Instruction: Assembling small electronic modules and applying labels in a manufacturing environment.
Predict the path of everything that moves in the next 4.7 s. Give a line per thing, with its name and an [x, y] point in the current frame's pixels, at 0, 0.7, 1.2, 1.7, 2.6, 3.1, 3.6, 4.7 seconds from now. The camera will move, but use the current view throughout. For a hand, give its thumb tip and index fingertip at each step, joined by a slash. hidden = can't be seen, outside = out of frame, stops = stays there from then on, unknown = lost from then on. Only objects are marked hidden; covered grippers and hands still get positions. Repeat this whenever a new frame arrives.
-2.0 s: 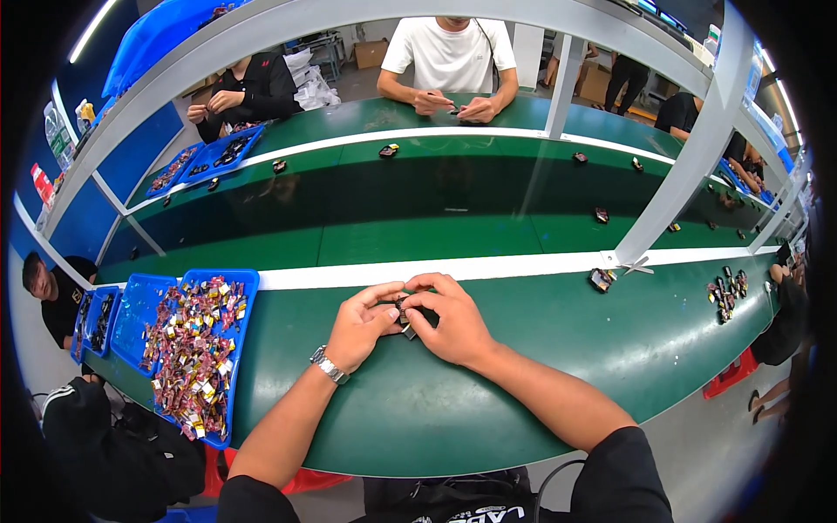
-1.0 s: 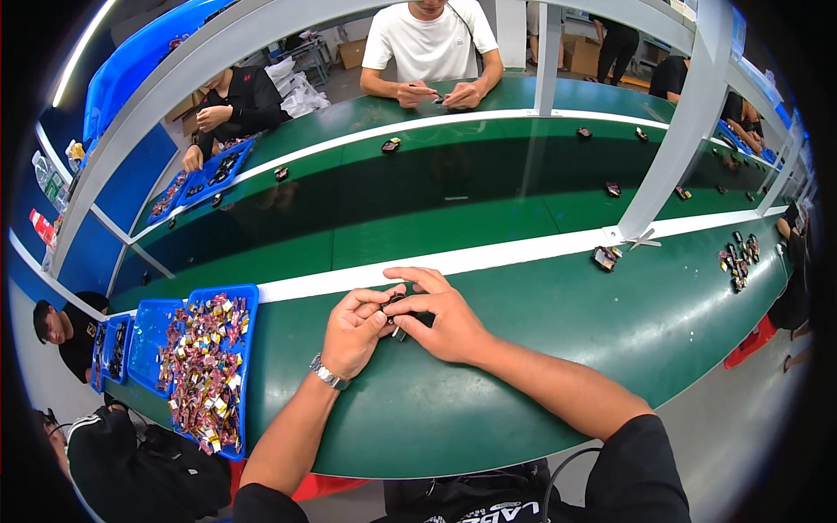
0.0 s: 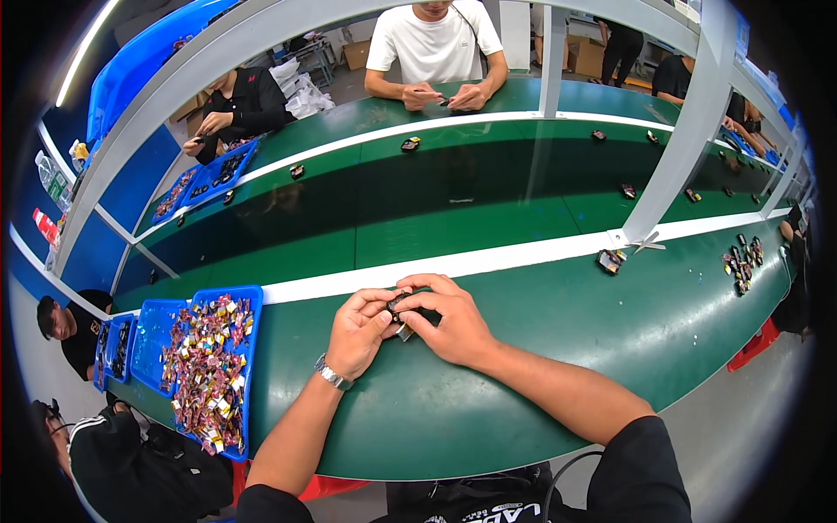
small black electronic module with wired battery: [399, 314] [402, 313] [401, 315] [402, 318] [412, 322] [410, 324] [414, 323] [420, 318]
left hand: [388, 312]/[390, 295] [389, 312]/[391, 293] [391, 313]/[391, 295] [391, 310]/[397, 294] [394, 311]/[397, 304] [392, 311]/[394, 307] [396, 313]/[400, 306] [404, 317]/[407, 309]

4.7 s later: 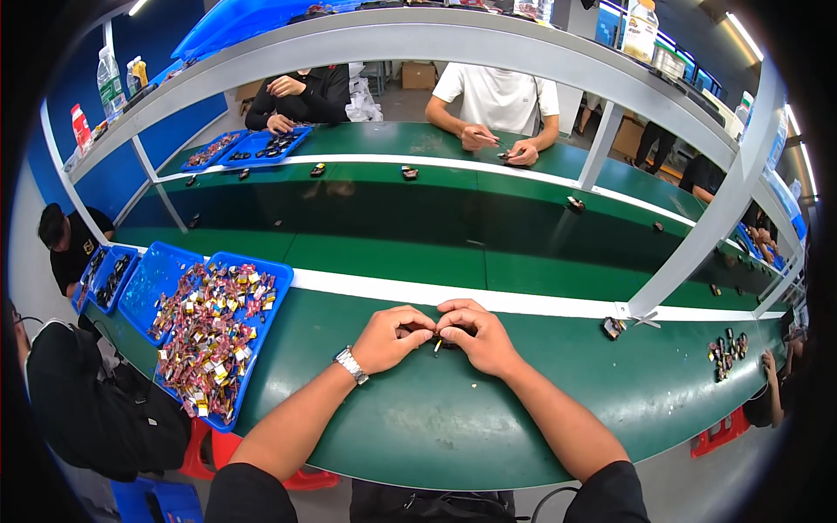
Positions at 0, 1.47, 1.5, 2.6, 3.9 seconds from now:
left hand: [427, 334]/[431, 328] [423, 332]/[424, 332] [423, 332]/[423, 332] [423, 336]/[424, 333] [409, 321]/[415, 337]
right hand: [445, 331]/[440, 328] [439, 339]/[435, 335] [439, 339]/[435, 335] [436, 342]/[435, 339] [454, 356]/[454, 340]

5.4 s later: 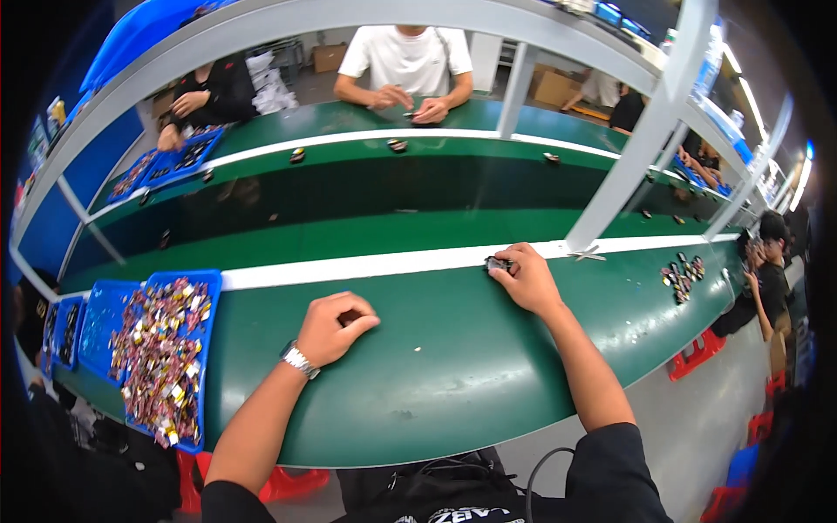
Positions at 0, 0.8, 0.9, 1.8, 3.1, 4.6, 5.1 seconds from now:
small black electronic module with wired battery: [498, 265] [389, 320] [386, 319] [391, 321] [392, 308] [352, 303] [363, 295]
left hand: [373, 318]/[368, 318] [375, 317]/[380, 312] [375, 317]/[379, 311] [319, 258]/[316, 261] [372, 312]/[376, 300] [358, 309]/[364, 292] [364, 320]/[372, 274]
right hand: [496, 272]/[500, 259] [394, 330]/[384, 307] [393, 329]/[383, 306] [389, 329]/[392, 320] [389, 300]/[387, 298] [535, 4]/[562, 9] [395, 319]/[379, 301]

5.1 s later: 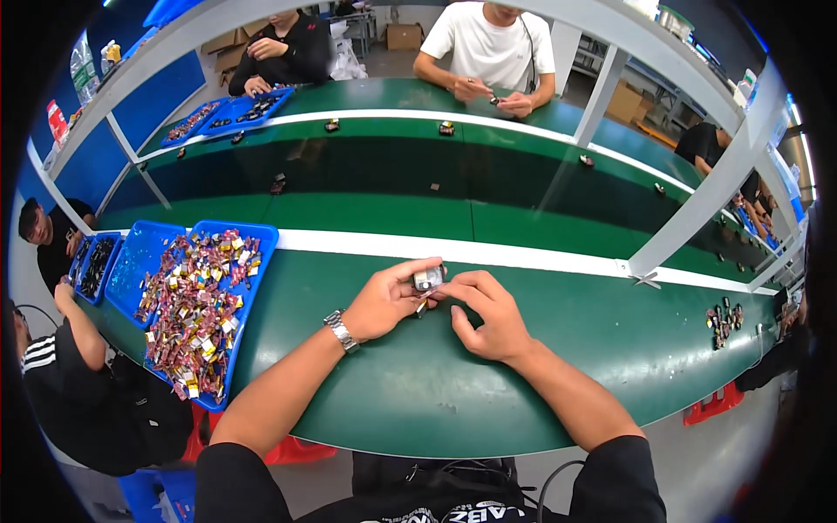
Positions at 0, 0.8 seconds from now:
small black electronic module with wired battery: [428, 278] [436, 302]

